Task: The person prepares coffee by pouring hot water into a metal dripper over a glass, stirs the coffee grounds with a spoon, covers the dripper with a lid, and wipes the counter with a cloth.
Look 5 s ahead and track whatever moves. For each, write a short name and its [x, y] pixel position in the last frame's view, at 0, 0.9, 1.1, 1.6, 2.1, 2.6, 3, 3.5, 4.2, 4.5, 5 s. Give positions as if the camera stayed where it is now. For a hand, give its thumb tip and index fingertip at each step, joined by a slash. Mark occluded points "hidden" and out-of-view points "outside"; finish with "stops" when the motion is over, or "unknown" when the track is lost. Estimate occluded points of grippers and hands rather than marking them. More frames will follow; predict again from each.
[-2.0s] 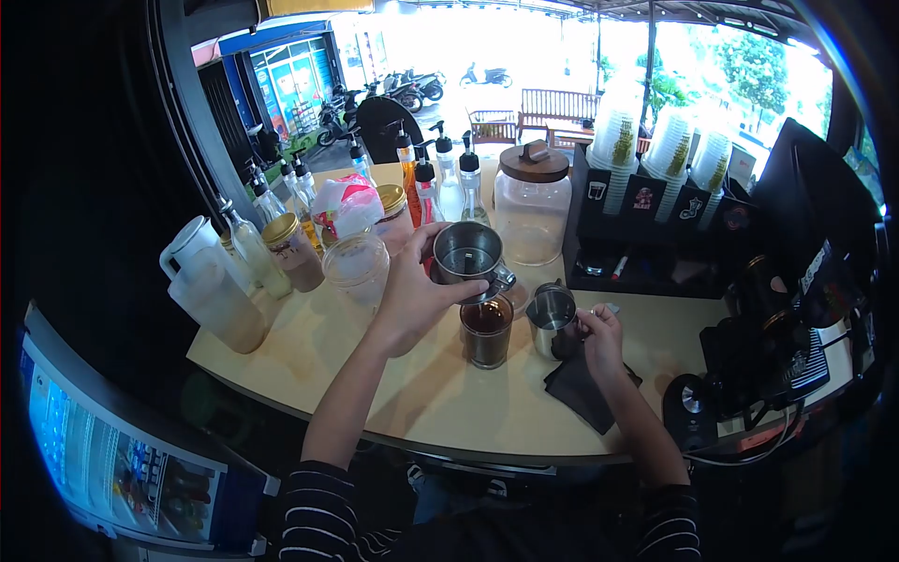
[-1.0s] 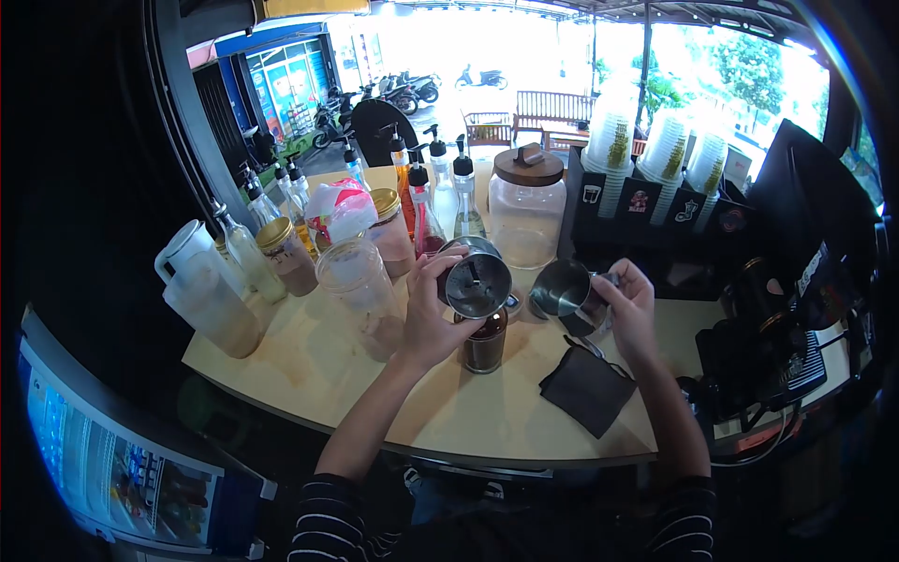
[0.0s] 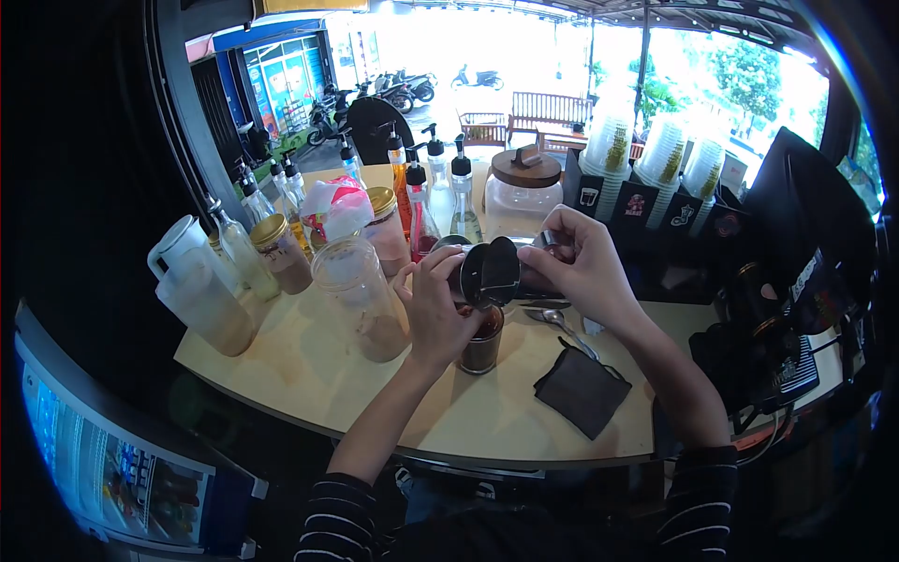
metal coffee dripper: [466, 278] [466, 281] [466, 284] [473, 285] [476, 289] [463, 276] [463, 266] [463, 254] [463, 268] [462, 269] [492, 233]
steel pitcher: [517, 273] [531, 258] [528, 252] [513, 236] [497, 235] [526, 245] [566, 276] [547, 323] [534, 340] stops
left hand: [488, 300]/[461, 255] [486, 309]/[452, 253] [486, 313]/[451, 252] [495, 313]/[459, 257] [498, 309]/[461, 257] [481, 303]/[445, 248] [483, 294]/[444, 236] [477, 284]/[447, 225] [483, 295]/[445, 232] [480, 296]/[450, 233] [511, 256]/[478, 195]
right hand: [522, 253]/[546, 250] [531, 238]/[552, 235] [533, 228]/[552, 225] [511, 214]/[531, 208] [495, 214]/[512, 206] [534, 221]/[554, 220] [588, 247]/[604, 255] [572, 310]/[583, 318] [565, 327]/[570, 336] stops

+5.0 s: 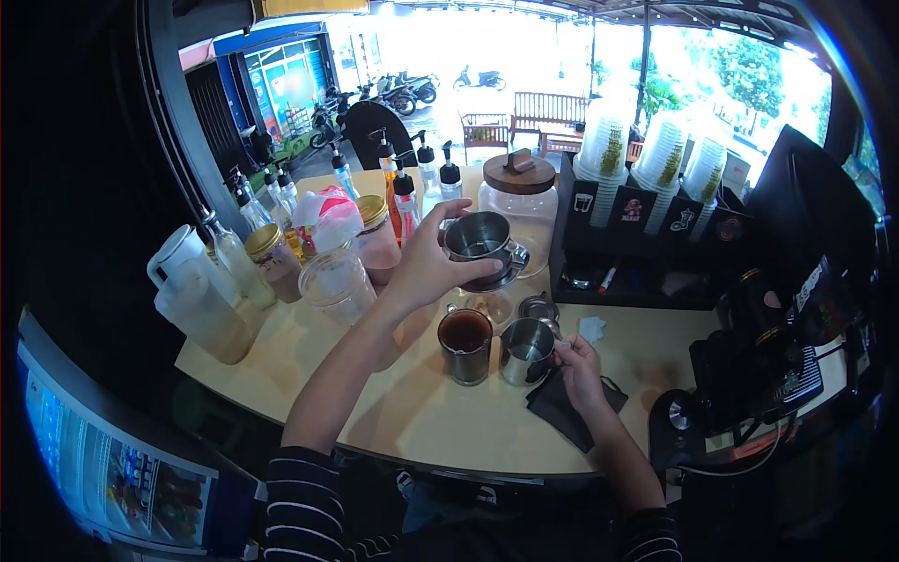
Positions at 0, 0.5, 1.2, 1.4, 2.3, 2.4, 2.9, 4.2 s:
metal coffee dripper: [479, 244] [528, 266] [542, 296] [542, 299] [543, 305] stops
glass mug of coffee: [466, 346] [466, 346] [466, 346] [466, 346] [466, 346] [466, 346] [465, 343] [494, 351]
metal spoon: [557, 341] [557, 341] [576, 338] [584, 331] [576, 344] [572, 342] [578, 351] [578, 351]
left hand: [497, 269]/[465, 205] [536, 283]/[526, 224] [545, 308]/[545, 258] [541, 310]/[545, 261] [549, 307]/[551, 257] [554, 290]/[549, 240] [484, 377]/[442, 328] [513, 395]/[492, 334]
right hand: [558, 340]/[564, 349] [547, 350]/[547, 357] [588, 353]/[590, 351] [593, 346]/[595, 340] [585, 357]/[589, 353] [584, 357]/[588, 352] [578, 334]/[582, 329] [581, 425]/[588, 419]

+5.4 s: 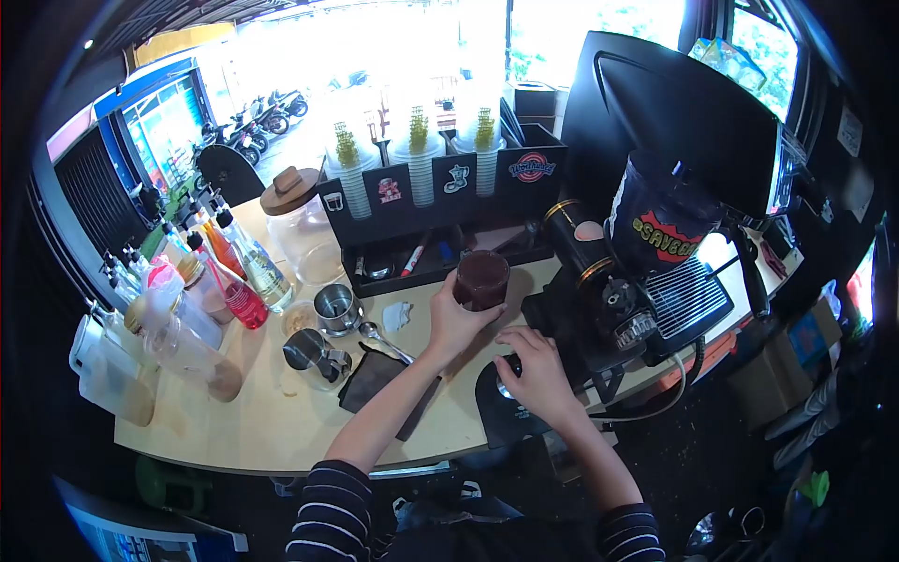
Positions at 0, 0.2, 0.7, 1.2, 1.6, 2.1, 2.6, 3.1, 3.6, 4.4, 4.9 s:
metal coffee dripper: [336, 308] [336, 308] [336, 308] [336, 308] [336, 308] [334, 307] [284, 323] [286, 348] stops
steel pitcher: [315, 358] [315, 358] [315, 358] [315, 358] [315, 358] [302, 364] [296, 370] [306, 377] stops
round metal dripper lid: hidden hidden hidden hidden hidden hidden hidden [302, 322] [340, 310] [315, 453] [374, 540]
left hand: [503, 308]/[475, 270] [506, 305]/[480, 269] [509, 302]/[482, 268] [491, 328]/[459, 279] [336, 374]/[308, 351] [324, 380]/[292, 346] [319, 385]/[288, 353] [323, 384]/[296, 354] [323, 387]/[279, 344] [311, 450]/[313, 435] [355, 528]/[365, 521]
right hand: [501, 361]/[503, 341] [497, 364]/[499, 346] [495, 365]/[498, 357] [491, 365]/[493, 347] [394, 380]/[394, 364] [342, 320]/[348, 322] [310, 331]/[314, 335] [307, 346]/[311, 351] [336, 333]/[353, 297] [326, 474]/[343, 422] [385, 521]/[383, 511]

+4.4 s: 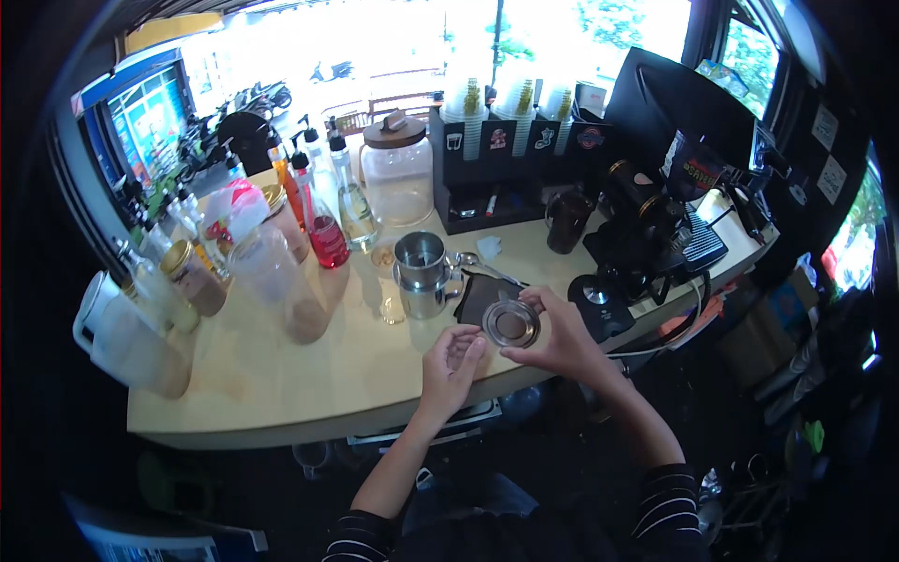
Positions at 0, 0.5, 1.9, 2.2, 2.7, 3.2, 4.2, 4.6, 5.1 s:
metal coffee dripper: [420, 260] [420, 260] [420, 260] [420, 260] [420, 260] [420, 260] [420, 260] [421, 266] [451, 215]
steel pitcher: [423, 295] [423, 295] [423, 295] [423, 295] [423, 295] [423, 295] [423, 295] [424, 293] [450, 249]
round metal dripper lid: [510, 325] [518, 446] [469, 414] [483, 450] [496, 281] [429, 240] [420, 247] [419, 248] [449, 193]
left hand: [479, 341]/[471, 330] [491, 442]/[494, 436] [456, 456]/[449, 450] [458, 492]/[451, 482] [439, 362]/[422, 346] [402, 320]/[387, 307] [419, 305]/[378, 281] [449, 296]/[412, 265] [476, 250]/[453, 230]
right hand: [508, 354]/[524, 297] [523, 422]/[515, 417] [478, 422]/[478, 422] [502, 450]/[504, 456] [516, 290]/[513, 296] [453, 266]/[441, 251] [414, 278]/[410, 218] [504, 285]/[505, 257] [464, 309]/[465, 283]

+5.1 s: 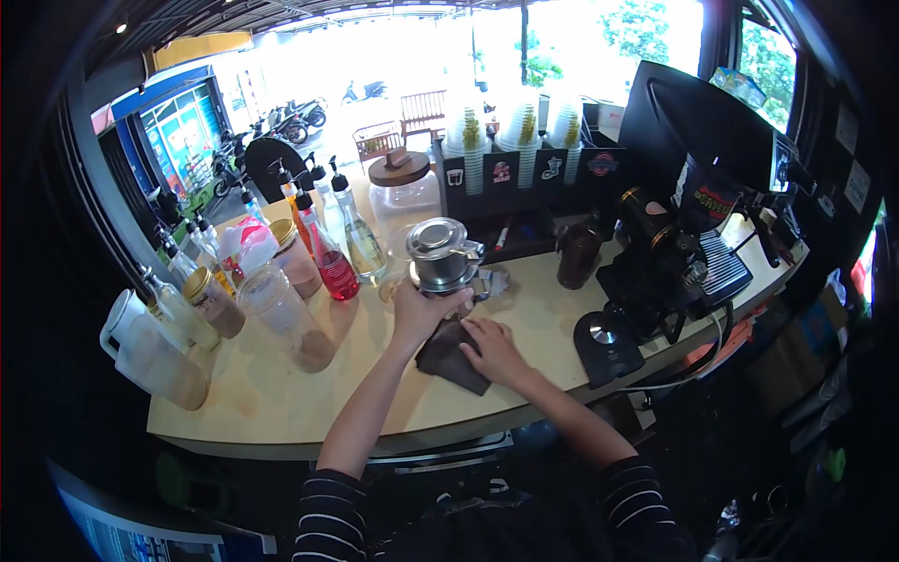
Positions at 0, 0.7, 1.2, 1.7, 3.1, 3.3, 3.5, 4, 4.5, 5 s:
metal coffee dripper: [440, 260] [537, 241] stops
steel pitcher: [444, 291] [534, 267] stops
round metal dripper lid: [437, 237] [537, 226] stops
clear plastic jar of coffee grounds: [287, 318] [287, 318] [287, 318] [287, 318] [287, 318] [292, 317] [311, 330] [314, 327] [314, 329] [317, 333]
clear plastic jar lid: [398, 290] [398, 290] [398, 290] [398, 290] [398, 290] [398, 289] [399, 287] [305, 250] [277, 294] [282, 300]
crumpled white tissue: [497, 282] hidden hidden [498, 282] [587, 300] [587, 300] [587, 300] [587, 300] hidden hidden
left hand: [467, 294]/[446, 272] [550, 269]/[521, 243] [519, 264]/[494, 242] [496, 292]/[491, 283] [306, 329]/[245, 332] [319, 327]/[261, 317] [339, 348]/[287, 323] [338, 349]/[289, 324] stops
right hand: [463, 348]/[466, 321] [482, 344]/[485, 324] [486, 341]/[489, 326] [481, 347]/[483, 334] [356, 345]/[360, 337] [358, 314]/[365, 287] [373, 314]/[388, 269] [303, 258]/[320, 225] [291, 323]/[250, 286] [262, 331]/[290, 288]

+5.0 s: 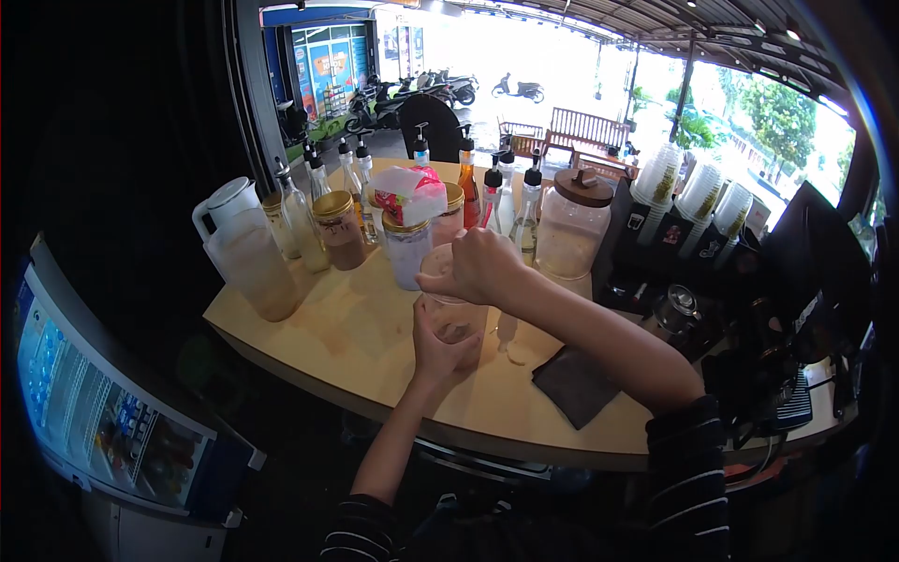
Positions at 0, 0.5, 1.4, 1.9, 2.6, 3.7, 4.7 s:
clear plastic jar of coffee grounds: [454, 309] [493, 299] [697, 349] [701, 353] [694, 354] stops
clear plastic jar lid: [451, 267] [502, 261] [713, 325] [718, 329] [718, 326] [718, 326] hidden
red and white tissue pack: [407, 195] [407, 195] [407, 195] [407, 195] [407, 195] [605, 277] [752, 322]
left hand: [480, 333]/[438, 294] [512, 333]/[465, 273] [696, 382]/[687, 327] [698, 383]/[684, 323] [415, 293]/[389, 254] [574, 313]/[549, 253] [598, 369]/[592, 335]
right hand: [422, 289]/[461, 258] [473, 305]/[500, 243] [691, 324]/[720, 306] [696, 330]/[713, 295] [442, 235]/[452, 209] [654, 296]/[652, 291] [702, 378]/[707, 375]

